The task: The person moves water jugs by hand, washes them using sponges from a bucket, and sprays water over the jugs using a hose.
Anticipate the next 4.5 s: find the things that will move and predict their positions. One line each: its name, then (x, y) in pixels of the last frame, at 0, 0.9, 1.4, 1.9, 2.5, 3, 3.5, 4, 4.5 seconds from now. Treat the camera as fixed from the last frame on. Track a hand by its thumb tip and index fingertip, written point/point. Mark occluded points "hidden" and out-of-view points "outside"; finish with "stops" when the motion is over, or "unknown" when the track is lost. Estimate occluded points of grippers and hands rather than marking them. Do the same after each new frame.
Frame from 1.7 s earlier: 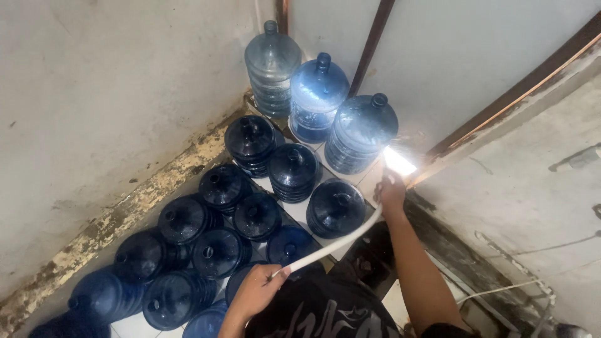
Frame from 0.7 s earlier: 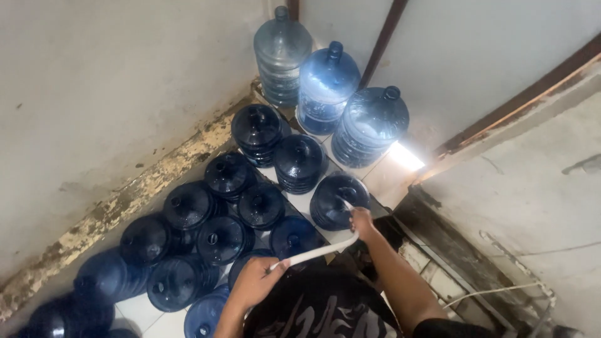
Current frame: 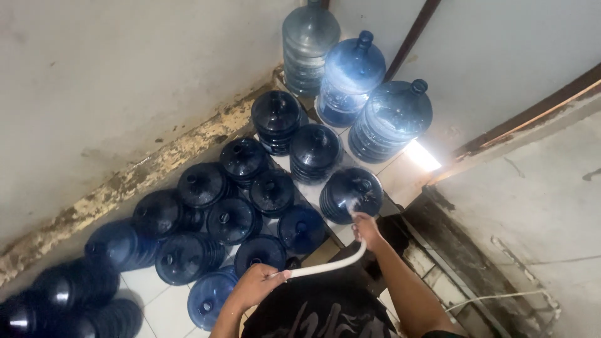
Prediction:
white water hose: (331, 267) (331, 254) (324, 286) (312, 310) outside (303, 321) (289, 311) (260, 328) outside
left hand: (289, 274)/(272, 291) (279, 249)/(278, 256) (274, 294)/(274, 310) (256, 337)/outside outside outside outside outside outside
right hand: (356, 215)/(353, 215) (351, 209)/(346, 207) (340, 239)/(338, 240) (327, 246)/(325, 241) (313, 269)/(310, 263) (309, 254)/(305, 248) (248, 253)/(242, 251) (204, 277)/(200, 275) (255, 306)/(252, 304)

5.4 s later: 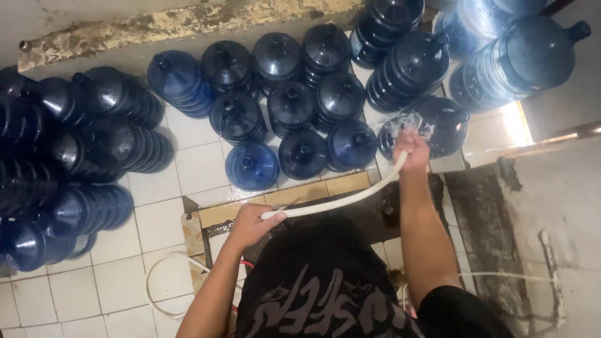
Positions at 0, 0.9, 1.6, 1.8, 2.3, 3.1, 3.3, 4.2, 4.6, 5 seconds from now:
white water hose: (349, 199) (428, 234) outside outside outside outside outside outside outside outside
left hand: (283, 216)/(267, 225) (389, 212)/(375, 208) outside outside outside outside outside outside outside outside
right hand: (416, 128)/(410, 127) (454, 244)/(459, 239) outside outside outside outside outside outside outside outside

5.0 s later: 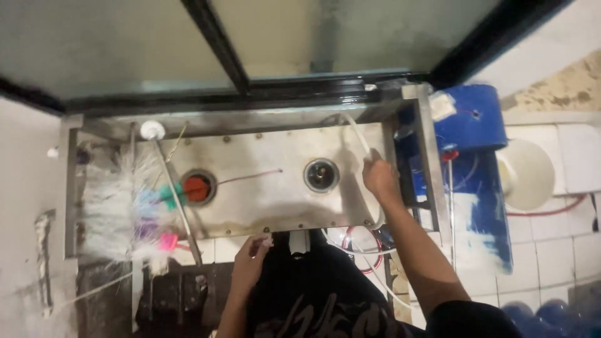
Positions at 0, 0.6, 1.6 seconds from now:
white water hose: (364, 146) (367, 164) (367, 164)
left hand: (266, 242)/(266, 236) (150, 284)/(154, 280) (133, 221)/(134, 219)
right hand: (366, 160)/(373, 151) (316, 184)/(319, 171) (169, 234)/(171, 227)

